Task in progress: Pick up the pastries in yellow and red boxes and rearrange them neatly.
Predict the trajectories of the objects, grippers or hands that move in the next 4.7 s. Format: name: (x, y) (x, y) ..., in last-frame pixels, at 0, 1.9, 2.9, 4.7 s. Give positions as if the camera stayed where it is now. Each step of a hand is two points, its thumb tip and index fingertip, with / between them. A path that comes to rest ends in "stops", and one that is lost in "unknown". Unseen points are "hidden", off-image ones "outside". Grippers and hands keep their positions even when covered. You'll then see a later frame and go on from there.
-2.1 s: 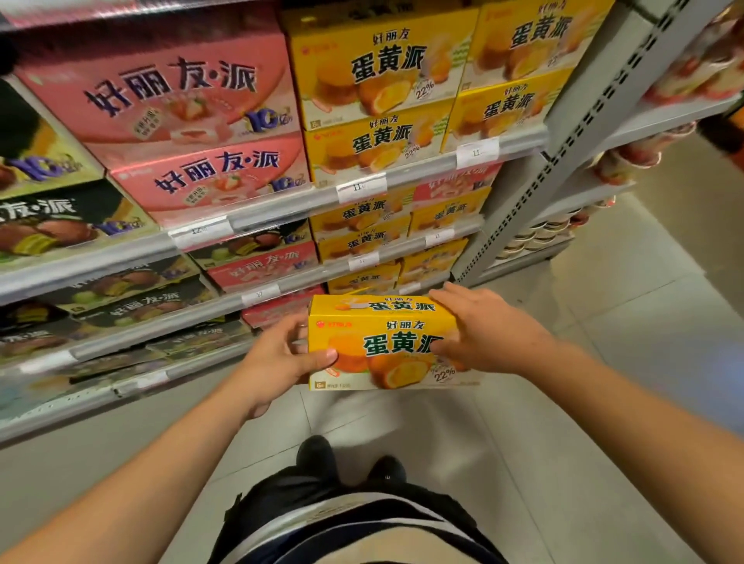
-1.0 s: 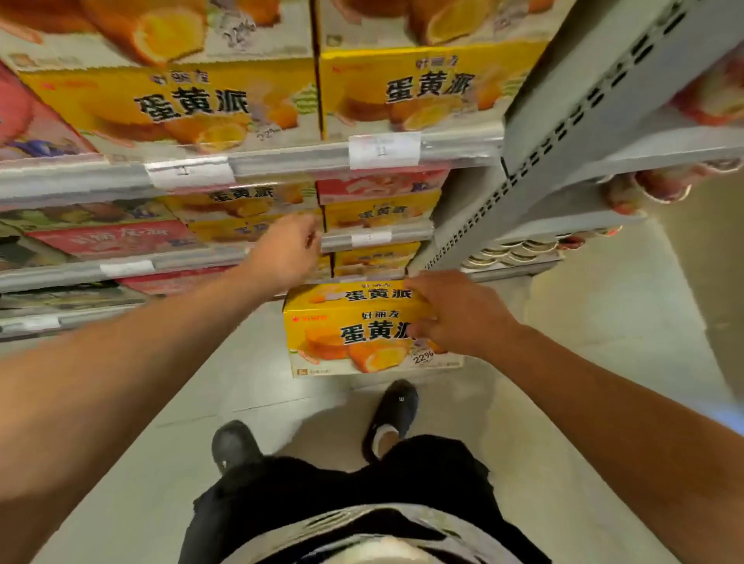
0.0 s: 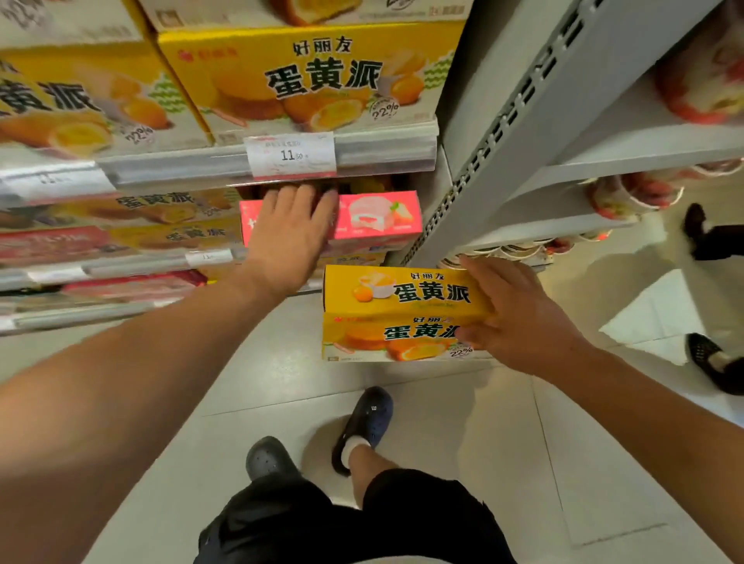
yellow egg-yolk pie box: (407, 314) (301, 189) (309, 188) (309, 188)
pink-red strawberry pie box: (331, 221) (189, 342) outside (22, 381)
dark green matcha pie box: outside outside outside (1, 223)
left hand: (316, 247)/(325, 197) (192, 370)/(177, 312) outside outside
right hand: (452, 330)/(461, 257) (343, 203)/(359, 209) outside (47, 413)/(77, 364)

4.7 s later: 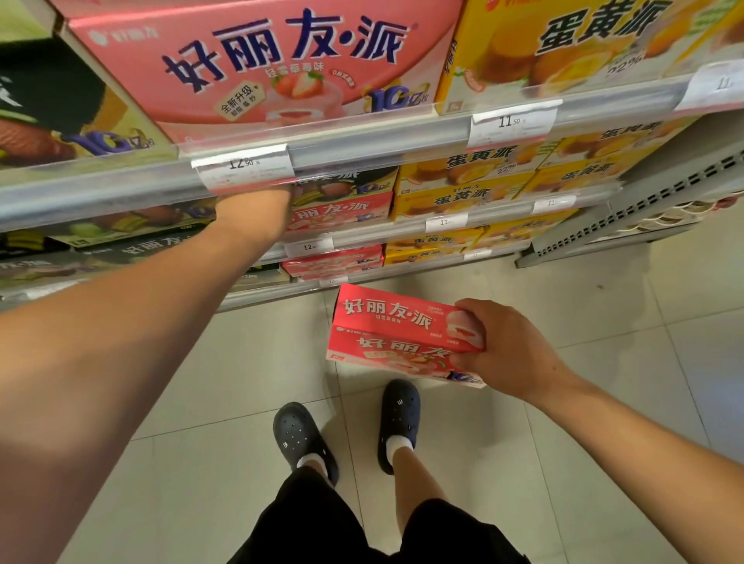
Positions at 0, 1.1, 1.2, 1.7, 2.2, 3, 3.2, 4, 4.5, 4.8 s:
pink-red strawberry pie box: (407, 334) (404, 316) (386, 286) (286, 208) (304, 198) (303, 177) (299, 179) (310, 182) stops
dark green matcha pie box: (329, 188) (221, 336) (185, 375) (163, 439) (197, 431) (222, 407) (223, 410) (181, 447) (177, 461) (153, 445)
left hand: (287, 192)/(282, 191) (221, 371)/(182, 322) (191, 406)/(152, 358) (170, 476)/(128, 434) (207, 468)/(164, 426) (227, 450)/(189, 407) (227, 452)/(190, 408) (183, 493)/(148, 444) (177, 513)/(147, 460) (151, 493)/(119, 446)
right hand: (445, 361)/(451, 316) (459, 339)/(444, 285) (442, 312)/(432, 260) (334, 228)/(334, 193) (376, 206)/(365, 201) (361, 178)/(376, 202) (346, 175)/(373, 198) (186, 212)/(217, 215) (176, 191)/(196, 187) (177, 197)/(197, 198)

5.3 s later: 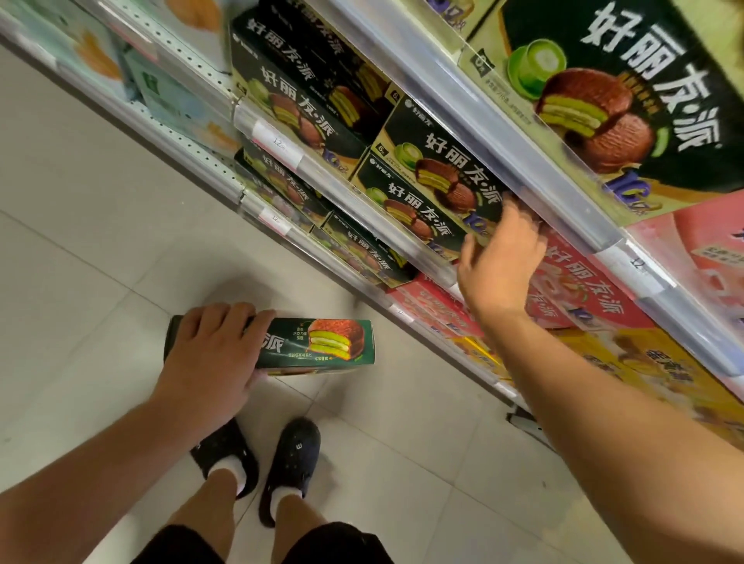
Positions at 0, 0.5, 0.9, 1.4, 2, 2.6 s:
dark green matcha pie box: (271, 344) (176, 302) (156, 126) (234, 53) (283, 38) (306, 67)
left hand: (250, 388)/(255, 320) (151, 363)/(177, 276) (69, 136)/outside (165, 28)/outside outside outside
right hand: (473, 235)/(500, 213) (246, 341)/(244, 276) (214, 194)/(232, 133) (286, 130)/(317, 73) (324, 67)/(352, 98) (343, 110)/(379, 101)

